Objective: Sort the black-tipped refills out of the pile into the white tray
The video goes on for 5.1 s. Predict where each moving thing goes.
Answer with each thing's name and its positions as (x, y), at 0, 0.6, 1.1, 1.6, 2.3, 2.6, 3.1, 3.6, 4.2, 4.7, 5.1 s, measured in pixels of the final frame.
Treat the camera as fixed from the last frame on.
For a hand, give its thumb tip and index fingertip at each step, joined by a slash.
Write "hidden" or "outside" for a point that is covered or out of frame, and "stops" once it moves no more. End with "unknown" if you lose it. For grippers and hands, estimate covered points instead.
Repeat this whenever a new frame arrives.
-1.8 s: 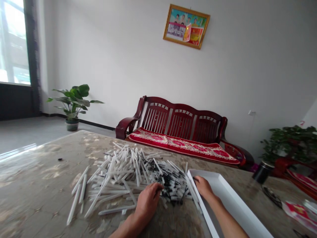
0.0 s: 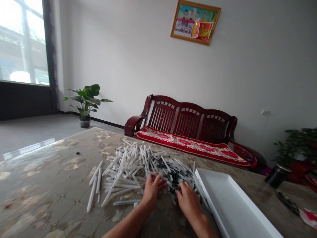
translucent pen with black tip: (156, 174) (156, 175) (158, 170) (157, 169) (156, 171) (161, 173) (167, 177) (166, 177) (167, 175) (168, 176) (169, 177)
left hand: (161, 173)/(157, 175) (162, 173)/(157, 175) (163, 168)/(158, 167) (159, 166)/(155, 168) (161, 168)/(156, 171) (168, 173)/(163, 175) (171, 174)/(167, 178) (170, 175)/(167, 177) stops
right hand: (179, 190)/(178, 190) (186, 187)/(183, 189) (190, 188)/(185, 185) (188, 190)/(183, 188) (188, 190)/(184, 189) (185, 190)/(182, 187) (179, 180)/(179, 182) (180, 185)/(177, 186) (180, 179)/(179, 177) (180, 179)/(178, 177) (180, 179)/(178, 180)

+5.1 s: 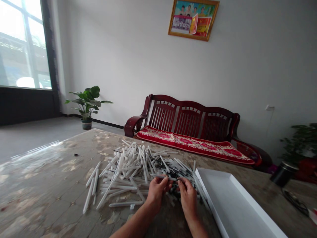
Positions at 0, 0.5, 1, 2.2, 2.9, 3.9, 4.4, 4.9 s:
translucent pen with black tip: (167, 178) (169, 179) (169, 179) (169, 180) (170, 181) (170, 182) (172, 190) (162, 173)
left hand: (171, 176)/(167, 177) (172, 178)/(168, 179) (171, 177)/(168, 179) (172, 178)/(168, 180) (173, 179)/(170, 181) (177, 181)/(174, 183) (174, 180)/(174, 191) (165, 171)/(162, 171)
right hand: (179, 179)/(177, 180) (181, 180)/(178, 187) (181, 182)/(179, 181) (181, 182)/(178, 183) (181, 181)/(178, 187) (185, 180)/(184, 190) (182, 181)/(179, 186) (174, 200)/(174, 202)

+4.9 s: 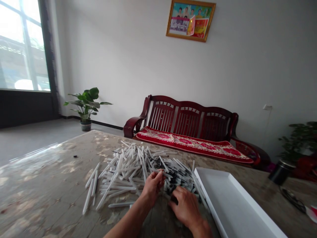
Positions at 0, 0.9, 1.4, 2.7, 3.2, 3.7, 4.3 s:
translucent pen with black tip: (161, 173) (162, 174) (172, 181) (215, 182) (212, 191) (208, 191) (208, 191)
left hand: (164, 171)/(161, 171) (166, 174)/(163, 173) (170, 178)/(168, 178) (175, 183)/(170, 183) (173, 182)/(170, 182) (174, 182)/(170, 182) (175, 185)/(172, 184)
right hand: (173, 199)/(173, 201) (182, 183)/(178, 180) (181, 184)/(178, 182) (213, 169)/(214, 174) (202, 176)/(205, 181) (207, 180)/(204, 180) (203, 195)/(200, 196)

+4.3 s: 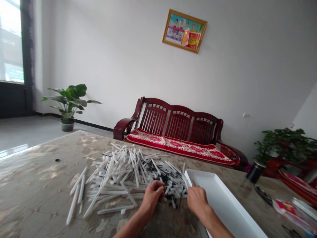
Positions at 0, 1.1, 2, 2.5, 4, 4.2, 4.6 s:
left hand: (166, 187)/(164, 186) (166, 183)/(164, 186) (158, 179)/(156, 181) (166, 183)/(164, 185) (161, 181)/(157, 182) stops
right hand: (192, 196)/(189, 197) (186, 194)/(180, 200) (180, 192)/(173, 190) (173, 191)/(168, 181) (171, 189)/(169, 185) stops

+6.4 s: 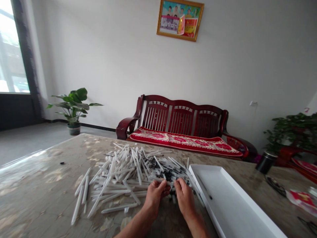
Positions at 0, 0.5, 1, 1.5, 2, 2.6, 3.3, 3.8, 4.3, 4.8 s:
translucent pen with black tip: (166, 182) (166, 182) (167, 182) (167, 182) (162, 180) (158, 177) (160, 177) (162, 178) (168, 181) (170, 180)
left hand: (168, 179)/(165, 182) (169, 181)/(166, 183) (169, 181)/(166, 182) (169, 178)/(172, 191) (167, 176)/(164, 179) (163, 174)/(158, 176) (163, 176)/(159, 177) (164, 176)/(159, 177) (166, 177)/(162, 178) (167, 177)/(164, 180)
right hand: (175, 180)/(174, 188) (175, 179)/(174, 190) (176, 179)/(175, 192) (179, 178)/(182, 194) (174, 195)/(176, 195) (179, 187)/(178, 188) (185, 180)/(183, 178) (181, 183)/(177, 181) (179, 184)/(173, 182) (174, 183)/(173, 177)

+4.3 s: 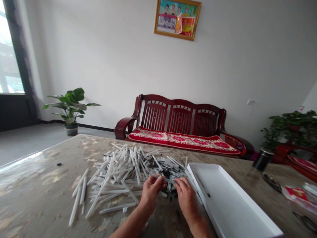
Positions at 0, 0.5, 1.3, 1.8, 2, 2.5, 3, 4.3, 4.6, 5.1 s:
translucent pen with black tip: (166, 180) (168, 179) (206, 181) (205, 185) stops
translucent pen barrel: hidden hidden hidden hidden hidden hidden (160, 177) (167, 178) (168, 181) (168, 182)
left hand: (164, 176)/(160, 177) (165, 177)/(162, 179) (178, 215)/(182, 222) (167, 192)/(167, 199) (170, 194)/(170, 199) (154, 178)/(156, 188) (153, 173)/(156, 185) (162, 181)/(164, 180) (164, 184)/(167, 181) (163, 184)/(164, 183)
right hand: (177, 182)/(172, 181) (172, 181)/(171, 176) (200, 170)/(203, 175) unknown

